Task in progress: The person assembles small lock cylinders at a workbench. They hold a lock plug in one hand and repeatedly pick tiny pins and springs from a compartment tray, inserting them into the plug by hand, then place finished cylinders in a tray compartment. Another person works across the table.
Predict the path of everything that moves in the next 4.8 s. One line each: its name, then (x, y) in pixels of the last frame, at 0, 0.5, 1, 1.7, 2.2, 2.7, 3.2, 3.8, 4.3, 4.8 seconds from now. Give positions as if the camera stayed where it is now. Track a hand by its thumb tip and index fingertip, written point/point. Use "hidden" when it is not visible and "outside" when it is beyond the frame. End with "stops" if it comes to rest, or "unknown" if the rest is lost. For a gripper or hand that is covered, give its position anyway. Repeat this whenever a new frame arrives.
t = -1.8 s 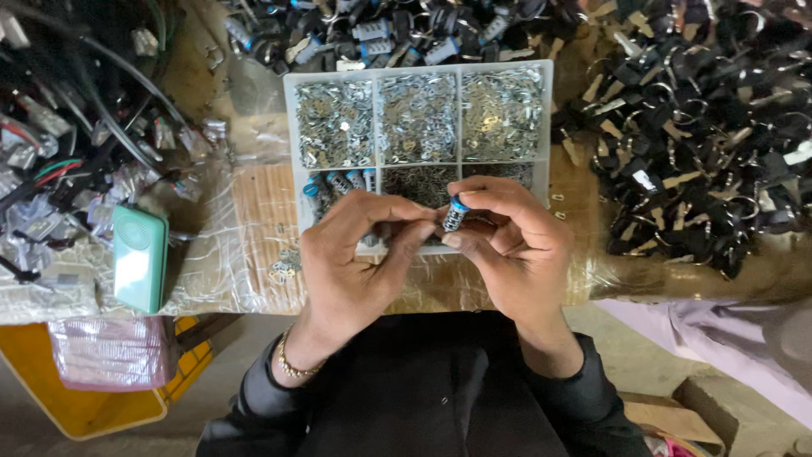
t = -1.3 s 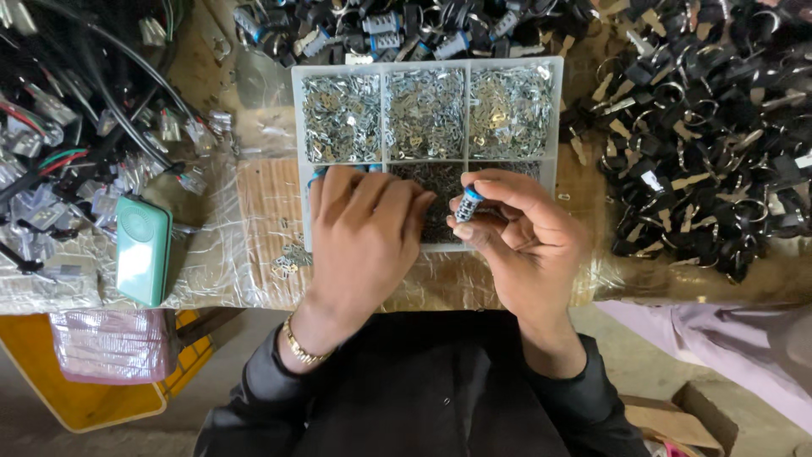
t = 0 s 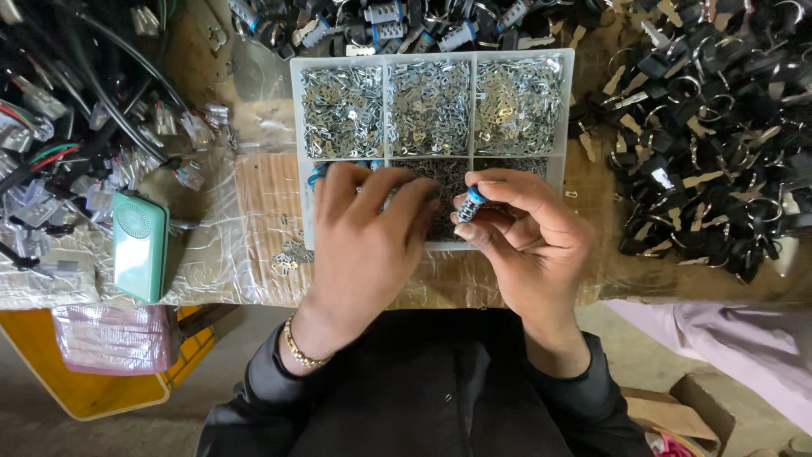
left hand: (426, 204)/(427, 183) (446, 217)/(443, 206) (442, 207)/(434, 192) (445, 216)/(442, 202) (433, 191)/(422, 185) (436, 222)/(443, 203) (441, 200)/(440, 181) (432, 197)/(443, 184) (439, 192)/(432, 190) (456, 213)/(445, 203)
right hand: (461, 228)/(481, 186) (461, 225)/(480, 190) (467, 224)/(483, 186) (464, 226)/(480, 197) (463, 221)/(484, 182) (461, 225)/(482, 197) (463, 222)/(488, 187) (463, 224)/(486, 190) (464, 220)/(487, 186) (463, 223)/(490, 205)

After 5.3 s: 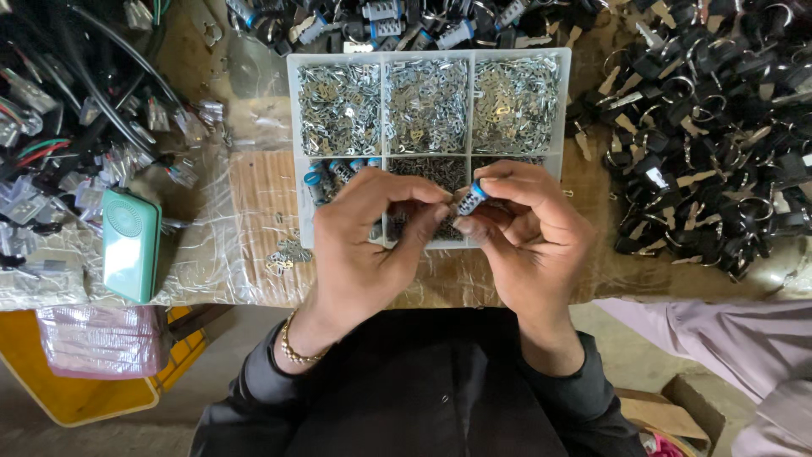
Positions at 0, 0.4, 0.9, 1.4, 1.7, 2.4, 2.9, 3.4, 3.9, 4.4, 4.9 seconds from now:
grey lock plug with blue cap: (469, 199) (468, 208) (465, 204) (565, 283) (554, 331) (527, 284) (535, 293) (667, 325) (605, 319) (525, 363) (512, 364)
pair of black-headed keys on a ring: hidden hidden hidden hidden hidden hidden hidden (586, 294) (564, 268) stops
left hand: (440, 206)/(437, 191) (444, 214)/(433, 204) (432, 216)/(420, 206) (511, 287)/(525, 267) (704, 149)/(705, 133) (735, 144)/(763, 130) (519, 332)/(508, 299) (520, 312)/(543, 292) (302, 286)/(303, 300) (481, 315)/(486, 280) (452, 331)/(467, 318)
right hand: (461, 217)/(485, 185) (459, 224)/(485, 199) (460, 220)/(481, 192) (547, 311)/(586, 278) (539, 346)/(570, 328) (514, 301)/(542, 287) (522, 307)/(553, 286) (632, 333)/(692, 318) (588, 336)/(630, 312) (515, 385)/(541, 358) (506, 382)/(525, 354)

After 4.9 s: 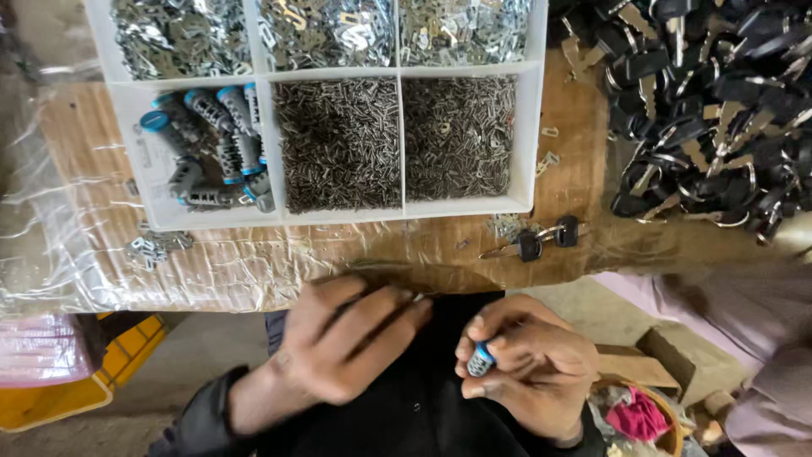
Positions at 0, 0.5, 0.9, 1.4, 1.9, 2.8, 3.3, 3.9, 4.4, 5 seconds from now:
grey lock plug with blue cap: (481, 361) (411, 330) (330, 349) (373, 338) (417, 329) (417, 324) (413, 337) (445, 337) (424, 339) (490, 348)
left hand: (406, 323)/(421, 308) (371, 347)/(370, 337) (298, 377)/(279, 375) (269, 301)/(212, 256) (225, 315)/(213, 316) (385, 349)/(386, 328) (358, 293)/(320, 237) (410, 352)/(403, 352) (404, 370)/(407, 349) (425, 301)/(437, 285)
right hand: (475, 383)/(497, 348) (414, 351)/(416, 315) (342, 373)/(334, 339) (374, 362)/(375, 313) (412, 351)/(423, 302) (416, 352)/(422, 315) (413, 358)/(417, 317) (444, 358)/(450, 315) (427, 364)/(426, 325) (492, 364)/(495, 322)

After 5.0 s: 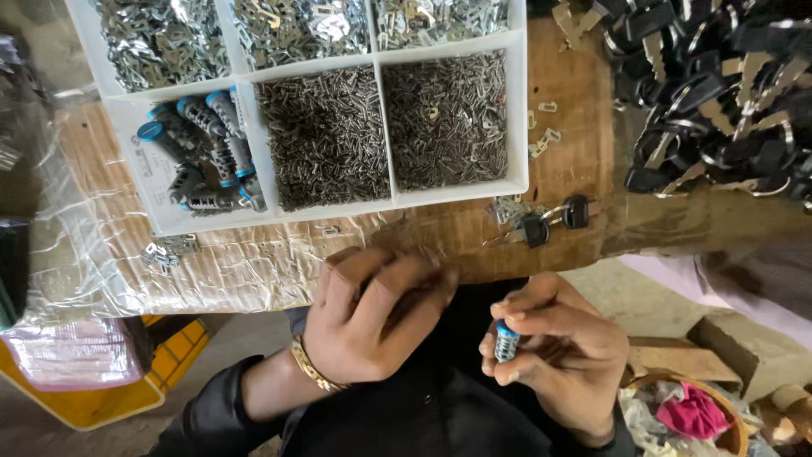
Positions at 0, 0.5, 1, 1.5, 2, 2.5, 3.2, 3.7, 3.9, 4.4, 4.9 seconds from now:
grey lock plug with blue cap: (506, 340) (453, 325) (534, 345) (451, 333) (430, 330) (467, 341) (435, 316) (428, 314) (420, 314) (414, 308) (608, 276)
left hand: (435, 295)/(444, 277) (423, 358)/(423, 348) (456, 275)/(474, 232) (426, 364)/(418, 349) (369, 287)/(350, 250) (346, 291)/(347, 280) (346, 286)/(351, 257) (290, 313)/(282, 302) (317, 286)/(312, 272) (376, 337)/(376, 333) (473, 261)/(507, 217)
right hand: (509, 357)/(510, 314) (447, 351)/(457, 317) (525, 362)/(544, 329) (460, 348)/(457, 309) (433, 354)/(435, 310) (465, 361)/(470, 316) (431, 337)/(438, 297) (422, 339)/(431, 283) (417, 340)/(427, 285) (420, 330)/(420, 289) (614, 299)/(615, 255)

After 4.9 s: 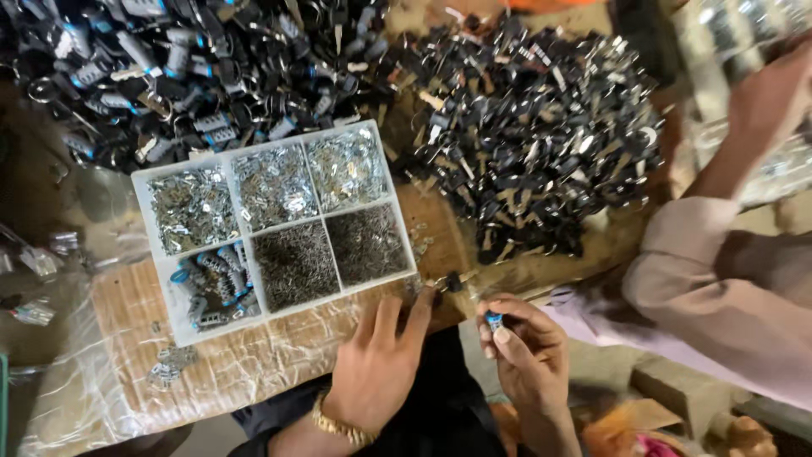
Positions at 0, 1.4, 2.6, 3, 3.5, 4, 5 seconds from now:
grey lock plug with blue cap: (495, 322) (365, 360) hidden hidden hidden hidden hidden
grey lock plug with blue cap: hidden hidden hidden (344, 300) (369, 244) (357, 255) (349, 273)
pair of black-headed keys on a ring: (447, 283) (254, 438) hidden hidden hidden hidden hidden
left hand: (407, 334)/(421, 297) (296, 398)/(285, 385) (202, 336)/(207, 296) (314, 356)/(311, 334) (307, 279)/(306, 261) (307, 277)/(299, 266) (318, 283)/(315, 266)
right hand: (502, 337)/(495, 308) (375, 354)/(367, 340) (396, 310)/(423, 338) (358, 305)/(338, 281) (383, 245)/(362, 213) (370, 256)/(363, 237) (355, 278)/(355, 259)

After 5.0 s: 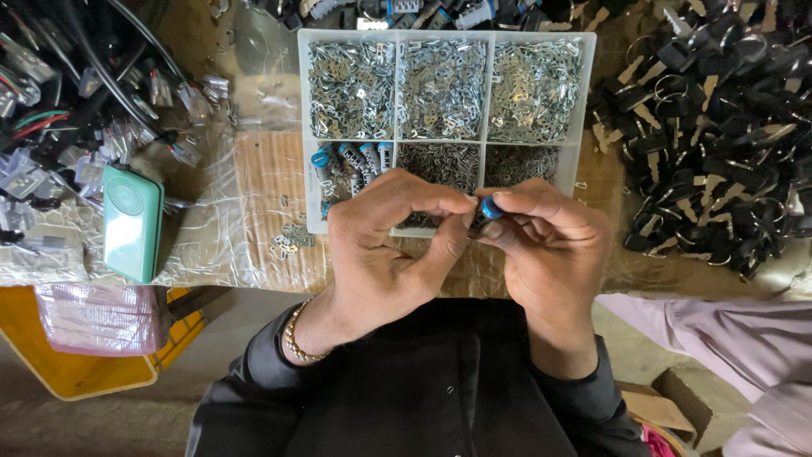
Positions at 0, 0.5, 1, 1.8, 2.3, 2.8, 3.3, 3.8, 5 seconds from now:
grey lock plug with blue cap: (485, 213) (486, 211) (479, 213) (505, 195) (492, 204) (484, 208) (486, 196) stops
left hand: (457, 217)/(464, 201) (457, 219)/(453, 206) (450, 221)/(445, 210) (444, 194)/(456, 177) (466, 206)/(455, 189) (454, 212)/(440, 193) (450, 207)/(436, 176) (464, 195)/(451, 179) (449, 191)/(448, 181)
right hand: (488, 220)/(499, 201) (488, 221)/(501, 190) (478, 220)/(492, 196) (496, 218)/(523, 172) (480, 221)/(512, 190) (476, 219)/(499, 190) (476, 215)/(499, 177) (472, 219)/(502, 181) (476, 221)/(509, 182)

